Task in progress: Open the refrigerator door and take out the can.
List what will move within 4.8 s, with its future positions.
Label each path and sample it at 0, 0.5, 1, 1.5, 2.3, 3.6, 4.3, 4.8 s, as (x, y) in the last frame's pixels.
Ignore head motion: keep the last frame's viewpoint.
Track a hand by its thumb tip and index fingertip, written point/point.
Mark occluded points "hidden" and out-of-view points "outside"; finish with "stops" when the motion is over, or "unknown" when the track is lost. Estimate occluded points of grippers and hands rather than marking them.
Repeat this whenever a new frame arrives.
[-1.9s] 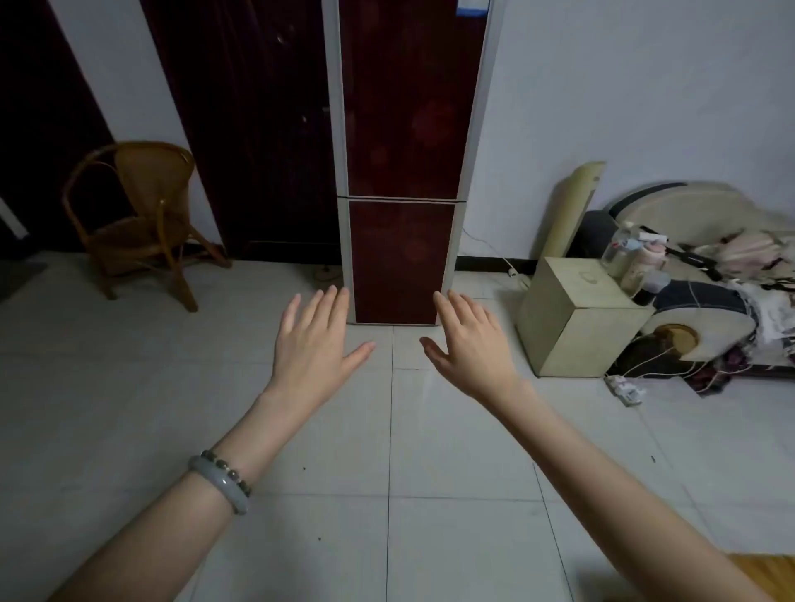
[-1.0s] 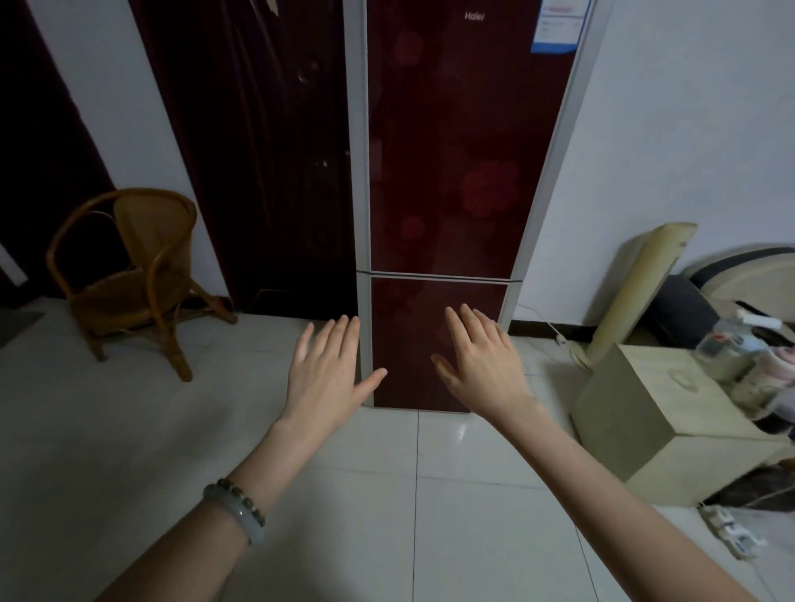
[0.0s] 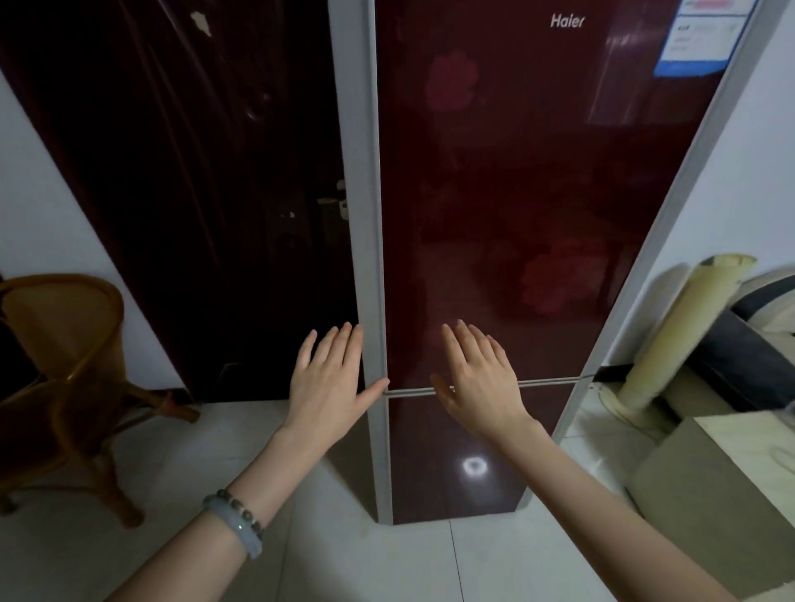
dark red upper refrigerator door: (522, 174) (522, 174) (525, 156) (523, 161) (562, 216) outside outside outside
left hand: (384, 375)/(349, 334) (368, 303)/(340, 265) (376, 257)/(365, 242) (370, 275)/(360, 264) (448, 402)/(439, 366) outside outside outside
right hand: (438, 384)/(452, 334) (425, 303)/(418, 260) (418, 279)/(404, 232) (420, 296)/(408, 244) (490, 418)/(510, 343) outside outside outside

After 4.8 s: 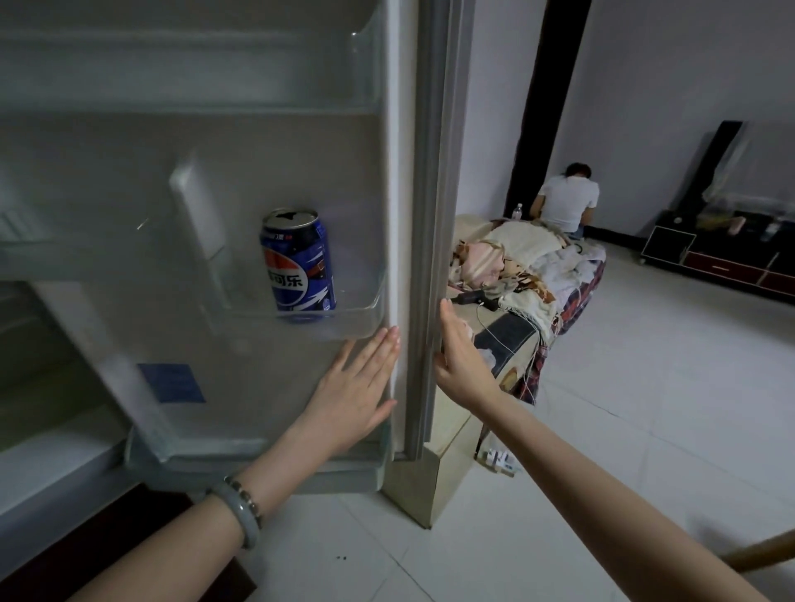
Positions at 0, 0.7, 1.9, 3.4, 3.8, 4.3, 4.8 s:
dark red upper refrigerator door: (242, 211) (226, 210) stops
blue Pepsi can: (298, 266) (298, 266) (298, 266) (301, 241) (309, 328) (307, 384) (337, 403)
left hand: (397, 395)/(391, 336) (399, 342)/(391, 298) (352, 241)/(341, 209) (336, 241)/(288, 200) (335, 360)/(294, 307) (411, 411)/(345, 360) (541, 408)/(458, 376)
right hand: (439, 350)/(444, 296) (429, 311)/(423, 257) (373, 215)/(361, 168) (347, 242)/(303, 216) (388, 365)/(326, 310) (435, 409)/(372, 363) (522, 394)/(474, 365)

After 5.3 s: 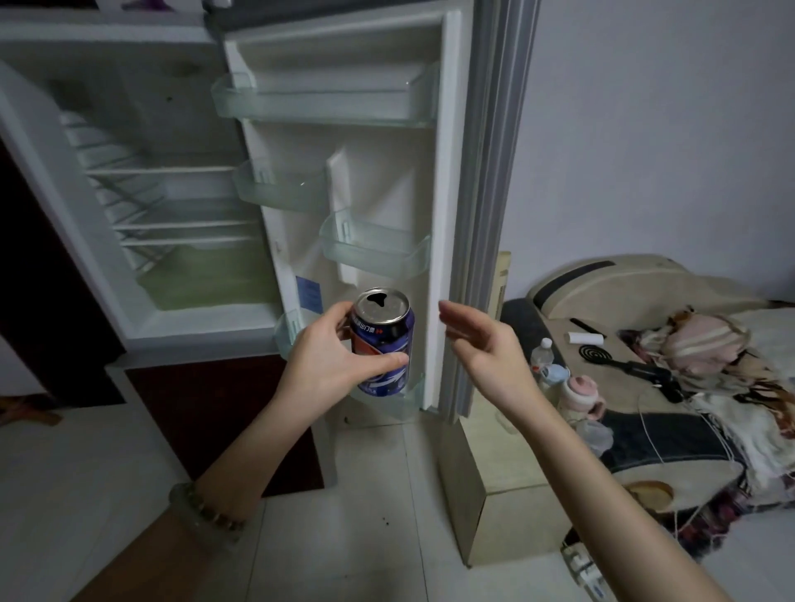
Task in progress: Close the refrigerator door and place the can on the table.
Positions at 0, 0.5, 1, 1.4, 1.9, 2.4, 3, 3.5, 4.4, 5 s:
dark red upper refrigerator door: (366, 199) (370, 200) (368, 197) (353, 199) (297, 213) (186, 224) (104, 206) (68, 192) (78, 170) (68, 168)
blue Pepsi can: (381, 343) (372, 316) (345, 318) (321, 339) (227, 404) (73, 438) outside outside outside outside
left hand: (409, 361)/(373, 310) (395, 334)/(366, 288) (367, 335)/(338, 290) (347, 360)/(316, 309) (264, 426)/(226, 372) (106, 452)/(60, 406) outside outside outside outside
right hand: (456, 343)/(438, 303) (469, 297)/(496, 256) (466, 291)/(498, 244) (441, 336)/(468, 268) (366, 393)/(351, 334) (202, 414)/(166, 373) outside outside (17, 267)/outside (44, 253)/(22, 231)

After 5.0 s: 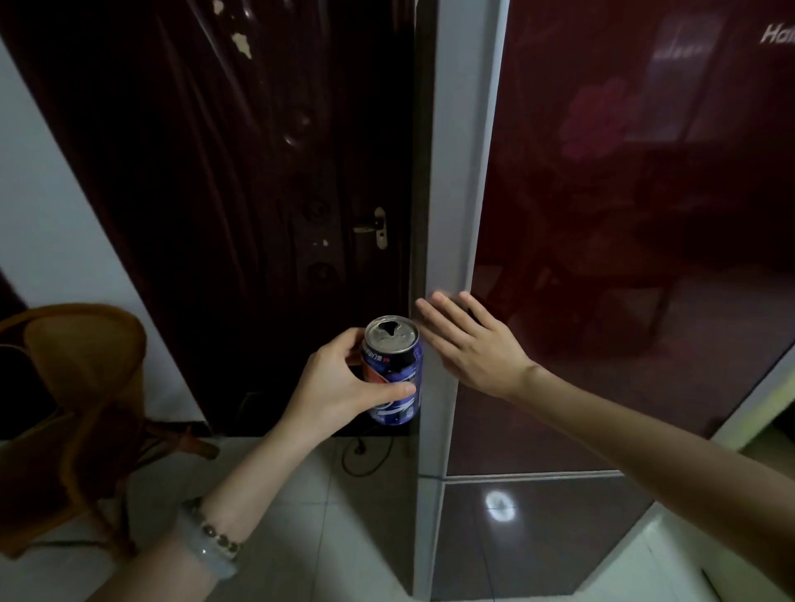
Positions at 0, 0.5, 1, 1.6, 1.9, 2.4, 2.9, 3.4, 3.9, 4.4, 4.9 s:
dark red upper refrigerator door: (621, 223) (710, 470) stops
blue Pepsi can: (391, 370) (436, 384) outside hidden hidden hidden hidden hidden hidden hidden hidden
left hand: (414, 392)/(393, 342) (441, 419)/(436, 361) outside unknown
right hand: (447, 346)/(422, 310) (486, 420)/(467, 381) outside unknown

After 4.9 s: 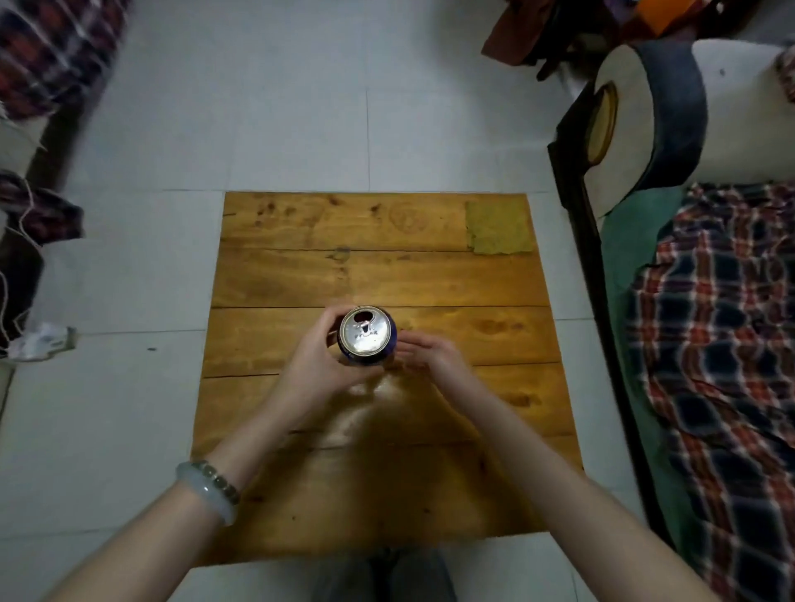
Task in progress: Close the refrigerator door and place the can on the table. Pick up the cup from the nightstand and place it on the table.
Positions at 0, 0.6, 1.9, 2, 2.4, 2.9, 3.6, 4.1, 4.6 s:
blue Pepsi can: (366, 336) (369, 354) hidden hidden (373, 352) stops
left hand: (384, 374)/(367, 312) (383, 377)/(364, 335) (235, 462)/(145, 396) (165, 520)/(33, 464) outside unknown
right hand: (408, 365)/(389, 342) (400, 367)/(381, 351) (320, 406)/(278, 345) (258, 446)/(200, 385) outside unknown

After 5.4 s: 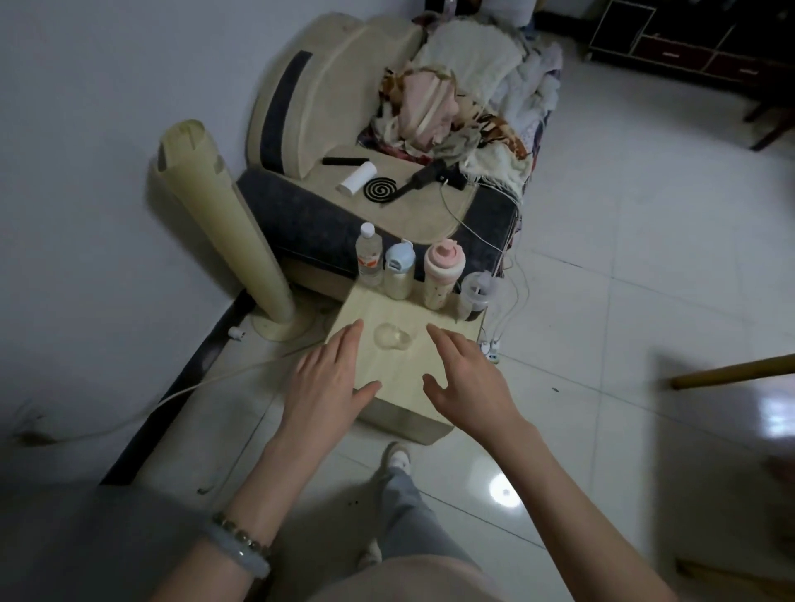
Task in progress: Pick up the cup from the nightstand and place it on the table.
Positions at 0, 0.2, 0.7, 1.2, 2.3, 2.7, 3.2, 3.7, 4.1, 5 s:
clear plastic cup: (391, 336) (391, 336) (391, 336) (391, 336) (439, 279) (524, 320) outside outside outside hidden
left hand: (384, 380)/(358, 315) (392, 335)/(374, 278) (395, 324)/(386, 284) (396, 351)/(391, 323) (432, 298)/(435, 263) (509, 342)/(525, 299) outside outside outside unknown
right hand: (426, 373)/(429, 319) (436, 333)/(442, 288) (438, 332)/(444, 304) (410, 347)/(421, 326) (436, 292)/(452, 267) (512, 337)/(544, 310) outside outside outside unknown

